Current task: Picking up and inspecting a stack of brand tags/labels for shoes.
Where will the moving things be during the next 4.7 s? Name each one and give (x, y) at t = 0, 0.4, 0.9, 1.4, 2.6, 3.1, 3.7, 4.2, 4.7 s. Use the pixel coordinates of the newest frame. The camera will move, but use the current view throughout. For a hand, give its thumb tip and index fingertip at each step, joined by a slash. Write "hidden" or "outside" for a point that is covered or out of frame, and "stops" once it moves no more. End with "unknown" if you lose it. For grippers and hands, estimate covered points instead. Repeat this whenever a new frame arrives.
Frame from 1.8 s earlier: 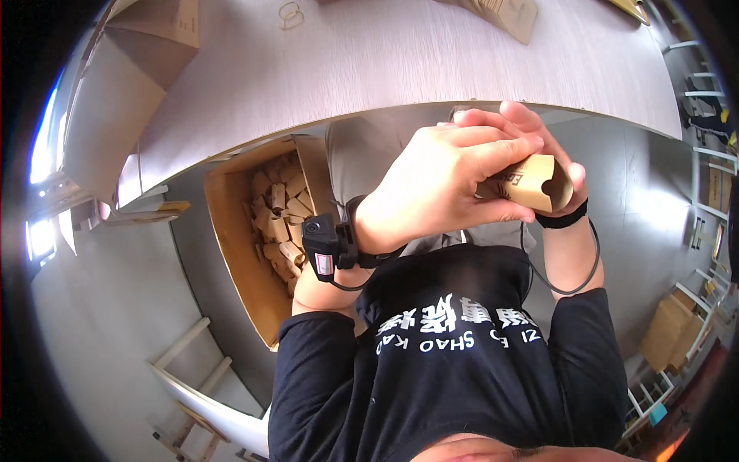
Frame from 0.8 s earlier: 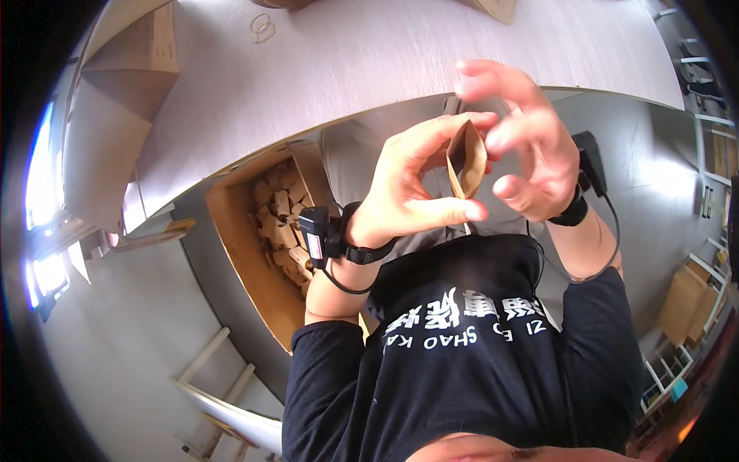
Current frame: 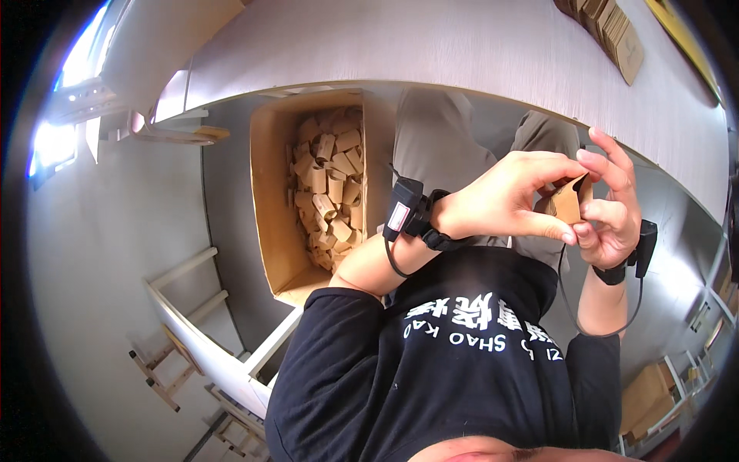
brown kraft paper pillow box: (567, 201) (558, 216) (573, 184) (561, 175) hidden (404, 162) hidden hidden hidden
brown kraft paper pillow box: (628, 54) (628, 54) (628, 54) (628, 54) (628, 54) (628, 54) (633, 59) (637, 62) (644, 76)
left hand: (566, 250)/(587, 176) (547, 264)/(579, 204) (570, 195)/(575, 170) (559, 174)/(564, 167) (562, 190)/(572, 180) (416, 168)/(427, 147) (268, 268)/(278, 201) (540, 307)/(561, 270) (538, 285)/(557, 250)
right hand: (572, 232)/(586, 204) (569, 243)/(574, 212) (592, 199)/(579, 190) (568, 177)/(568, 170) (559, 177)/(561, 167) (588, 221)/(588, 187) (622, 72)/(639, 26) (612, 73)/(639, 20) (622, 91)/(653, 38)

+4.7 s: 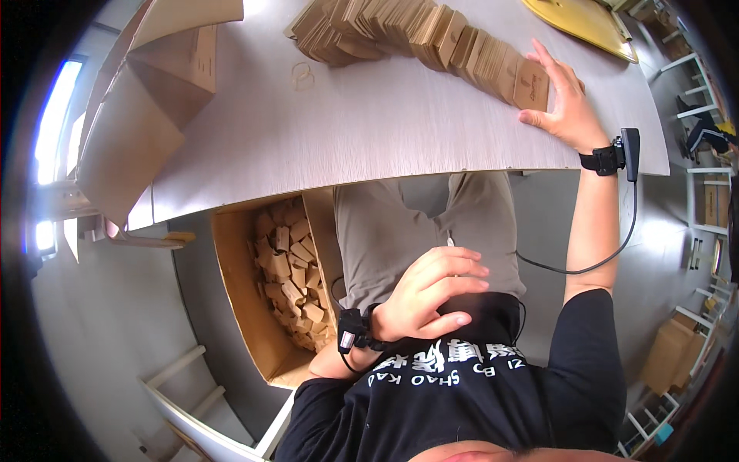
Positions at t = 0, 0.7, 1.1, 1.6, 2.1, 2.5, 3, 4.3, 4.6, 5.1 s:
brown kraft paper pillow box: (532, 87) (544, 135) (562, 172) (480, 260) (468, 294) (456, 270) (465, 270) (474, 260) (462, 242) (386, 159)
left hand: (473, 319)/(482, 285) (468, 307)/(475, 277) (469, 296)/(476, 265) (464, 279)/(484, 247) (461, 316)/(488, 274) (462, 295)/(470, 243) (465, 298)/(473, 243) (479, 290)/(486, 239) (476, 265)/(477, 223) (404, 175)/(382, 140)
right hand: (518, 111)/(534, 43) (527, 157)/(538, 98) (542, 175)/(548, 143) (492, 276)/(495, 257) (476, 287)/(485, 273) (476, 274)/(491, 264) (468, 265)/(479, 263) (477, 274)/(486, 256) (485, 259)/(491, 239) (508, 230)/(509, 191)

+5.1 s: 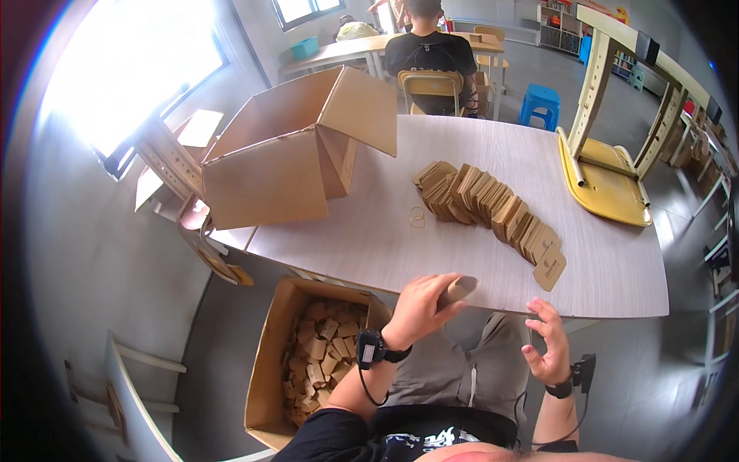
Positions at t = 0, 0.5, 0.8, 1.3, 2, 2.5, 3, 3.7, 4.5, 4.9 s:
brown kraft paper pillow box: (457, 291) (444, 264) (445, 264) (444, 266) (420, 263) (434, 289) (449, 262) (454, 272) (464, 286) (451, 268)
left hand: (464, 305)/(458, 279) (450, 276)/(441, 245) (449, 277)/(441, 244) (449, 278)/(439, 248) (430, 270)/(422, 250) (431, 298)/(450, 264) (454, 274)/(457, 251) (461, 289)/(463, 269) (465, 307)/(473, 284) (457, 296)/(456, 258)
right hand: (523, 349)/(528, 326) (529, 336)/(536, 313) (526, 332)/(534, 310) (519, 332)/(528, 311) (508, 338)/(516, 317) (490, 309)/(469, 256) (483, 245)/(445, 226) (482, 259)/(443, 253) (487, 268)/(445, 263) (476, 247)/(435, 233)

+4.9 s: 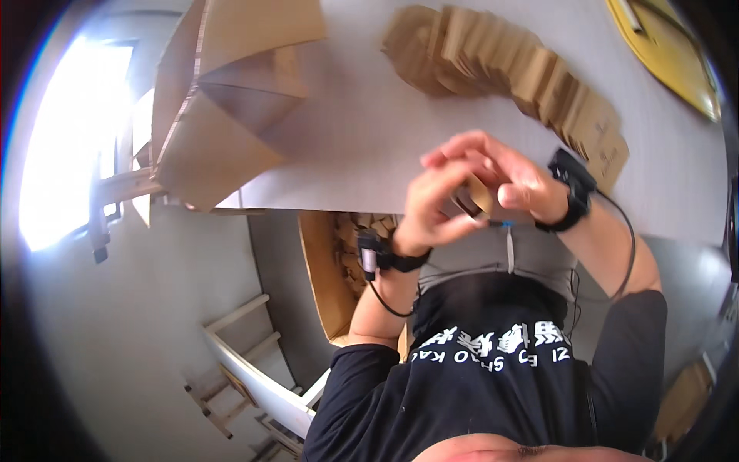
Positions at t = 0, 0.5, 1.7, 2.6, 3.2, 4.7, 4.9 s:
brown kraft paper pillow box: (473, 198) (493, 194) (483, 201) (475, 198) (492, 208) hidden hidden
brown kraft paper pillow box: (610, 162) (610, 162) (610, 162) (610, 162) (610, 162) (610, 162) (621, 178)
left hand: (488, 221)/(481, 168) (507, 227)/(497, 154) (493, 233)/(499, 163) (486, 220)/(470, 159) (480, 181)/(474, 167) (324, 277)/(331, 264) (336, 281)/(327, 262)
right hand: (505, 194)/(441, 146) (496, 206)/(460, 148) (495, 225)/(509, 207) (485, 228)/(484, 203) (499, 180)/(490, 158) (616, 176)/(643, 133) (610, 176)/(640, 134)

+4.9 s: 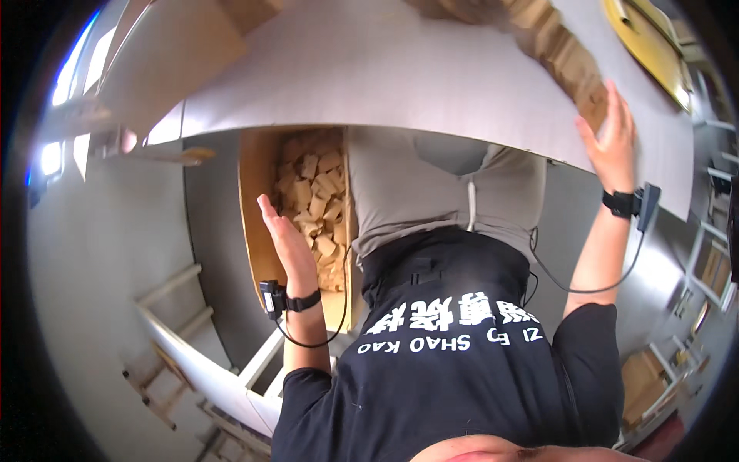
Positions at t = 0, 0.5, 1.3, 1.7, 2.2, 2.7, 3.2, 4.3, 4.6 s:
brown kraft paper pillow box: (596, 109) (608, 133) (514, 240) (520, 232) (515, 201) (521, 199) (520, 209) (529, 187) (527, 168)
left hand: (272, 217)/(262, 200) (419, 226)/(408, 161) (496, 300)/(531, 209) (513, 282)/(528, 202) (511, 244)/(522, 169) (513, 246)/(515, 167) (513, 254)/(524, 182) (510, 221)/(530, 160) (508, 208)/(527, 135)
right hand: (580, 116)/(610, 81) (582, 169)/(616, 100) (527, 239)/(536, 226) (531, 232)/(551, 224) (533, 222)/(547, 205) (526, 201)/(550, 197) (524, 224)/(540, 213) (542, 176)/(482, 127) (531, 173)/(502, 97)

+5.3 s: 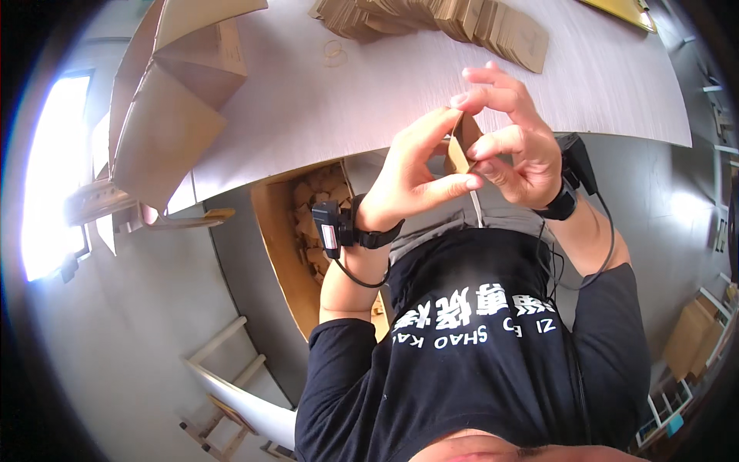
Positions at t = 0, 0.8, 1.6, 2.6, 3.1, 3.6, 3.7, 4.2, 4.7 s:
brown kraft paper pillow box: (464, 143) (458, 168) (450, 86) (451, 92) (382, 166) hidden hidden hidden hidden
brown kraft paper pillow box: (530, 46) (530, 46) (530, 46) (530, 46) (530, 46) (530, 46) (529, 41) (539, 42) (470, 172)
left hand: (480, 188)/(469, 108) (455, 199)/(486, 155) (438, 78)/(435, 68) (458, 111)/(467, 74) (407, 172)/(403, 138) (289, 254)/(258, 247) (279, 261)/(249, 253) (322, 246)/(296, 214) (411, 153)/(488, 123)
right hand: (474, 178)/(472, 149) (477, 170)/(477, 153) (459, 70)/(444, 72) (433, 112)/(429, 98) (484, 97)/(482, 50) (535, 63)/(543, 10) (536, 56)/(542, 8) (537, 67)/(562, 9) (496, 220)/(475, 104)

